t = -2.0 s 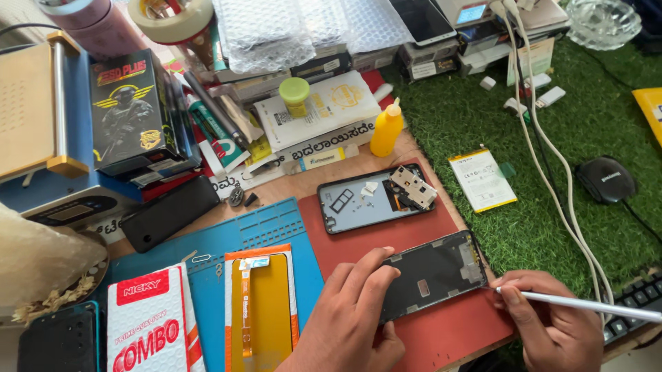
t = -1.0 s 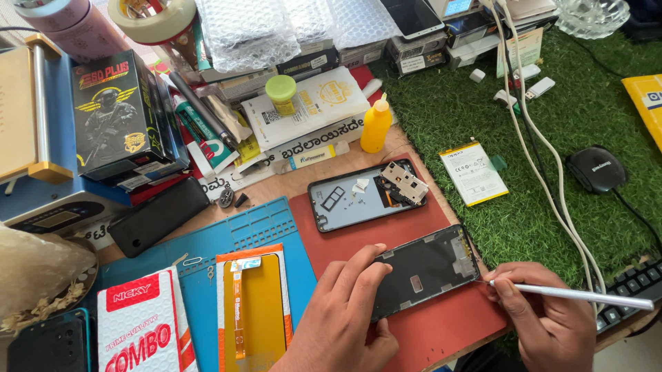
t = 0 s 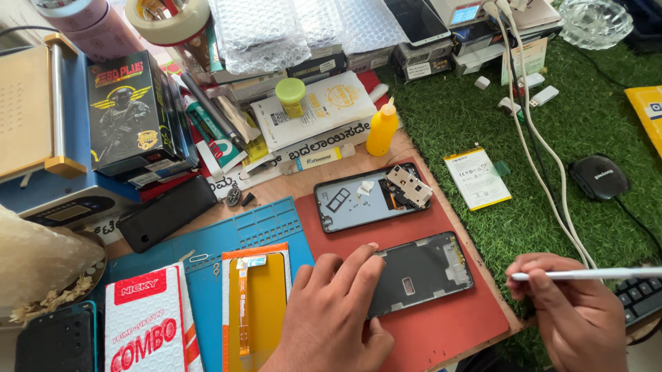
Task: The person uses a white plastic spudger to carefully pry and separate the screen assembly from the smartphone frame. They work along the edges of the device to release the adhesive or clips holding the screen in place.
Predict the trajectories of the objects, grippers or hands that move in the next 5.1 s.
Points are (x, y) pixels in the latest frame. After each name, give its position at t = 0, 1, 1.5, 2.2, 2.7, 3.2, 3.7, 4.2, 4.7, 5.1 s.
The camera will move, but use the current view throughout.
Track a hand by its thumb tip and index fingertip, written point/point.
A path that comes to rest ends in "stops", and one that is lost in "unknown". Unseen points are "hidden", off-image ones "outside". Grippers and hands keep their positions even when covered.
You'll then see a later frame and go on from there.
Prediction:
white pen-like prying tool: (590, 274) (558, 311) (508, 308) (527, 325) (538, 326) (503, 307) (520, 309) (556, 318) (570, 331) (554, 322)
left hand: (367, 327)/(372, 258) (452, 294)/(441, 234) stops
right hand: (538, 274)/(524, 265) (522, 275)/(517, 262) (483, 283)/(500, 281) (495, 317)/(512, 323) (497, 331)/(526, 319) (478, 295)/(496, 282) (489, 289)/(515, 300) (521, 305)/(545, 304) (529, 344)/(554, 335) (526, 299)/(517, 279)

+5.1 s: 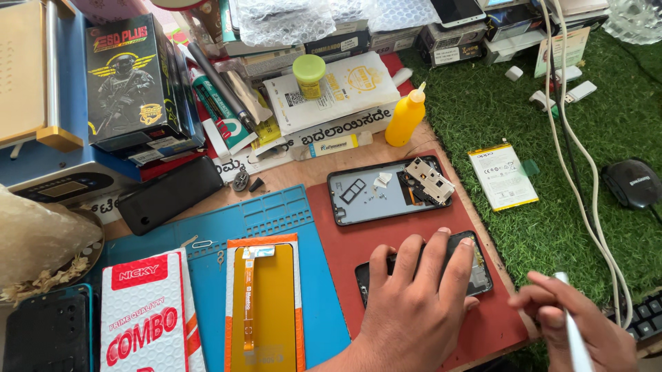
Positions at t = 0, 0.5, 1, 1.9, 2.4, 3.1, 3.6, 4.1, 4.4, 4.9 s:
white pen-like prying tool: (575, 336) (589, 292) (582, 279) (585, 276) (587, 285) (587, 282) (580, 281) stops
right hand: (546, 310)/(537, 287) (536, 290)/(529, 282) (518, 279)/(520, 276) stops

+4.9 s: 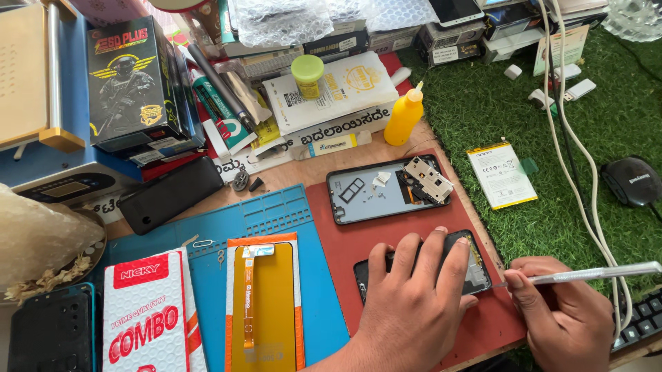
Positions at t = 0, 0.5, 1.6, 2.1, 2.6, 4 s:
white pen-like prying tool: (579, 275) (558, 272) (575, 281) stops
right hand: (512, 276)/(516, 271) (500, 282)/(502, 275) (508, 278)/(512, 275) stops

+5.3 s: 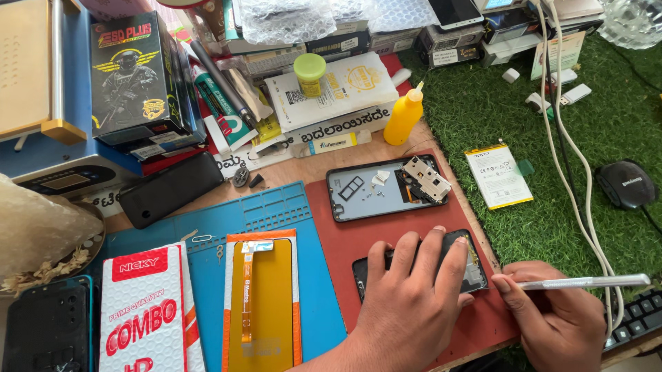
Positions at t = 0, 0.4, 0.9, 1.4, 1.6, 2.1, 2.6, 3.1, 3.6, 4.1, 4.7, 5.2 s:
white pen-like prying tool: (569, 283) (574, 282) (571, 285) (571, 285) (568, 286) (574, 284) (573, 285) (570, 286) (565, 292) (578, 289) (514, 324) (541, 323)
right hand: (502, 282)/(508, 277) (508, 279)/(514, 275) (504, 281)/(511, 277) (503, 281)/(510, 276) (500, 283)/(506, 279) (504, 283)/(510, 279) (503, 285)/(507, 280) (501, 286)/(507, 281) (499, 288)/(505, 283) (514, 284)/(518, 276) (488, 299)/(495, 294) (505, 301)/(525, 311)

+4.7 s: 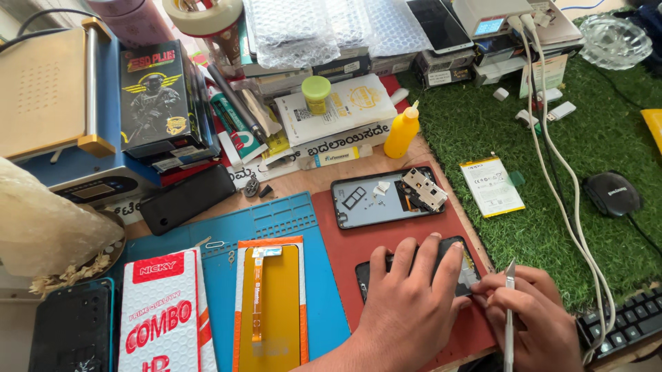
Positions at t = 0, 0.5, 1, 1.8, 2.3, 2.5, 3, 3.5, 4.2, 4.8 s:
white pen-like prying tool: (509, 322) (536, 324) (578, 354) (575, 320) (564, 325) (563, 325) (523, 339) (518, 346) (508, 341) (513, 338)
left hand: (462, 301)/(453, 243) (461, 303)/(453, 243) (460, 303)/(445, 249) (457, 302)/(446, 257) (458, 296)/(446, 258) (459, 297)/(445, 257) (464, 302)/(442, 252) stops
right hand: (484, 300)/(491, 294) (501, 304)/(521, 312) (548, 354)/(549, 335) (520, 297)/(520, 293) (510, 299)/(516, 293) (509, 298)/(514, 291) (493, 312)/(505, 302) (488, 315)/(497, 308) (487, 314)/(491, 302) (490, 306)/(499, 296)

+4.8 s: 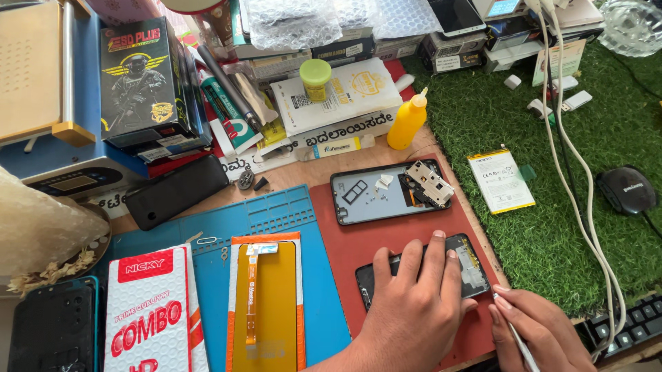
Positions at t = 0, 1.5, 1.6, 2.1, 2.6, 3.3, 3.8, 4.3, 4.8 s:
white pen-like prying tool: (520, 344) (536, 349) (535, 349) (534, 349) (521, 347) (536, 343) (519, 344) (527, 345) (521, 340)

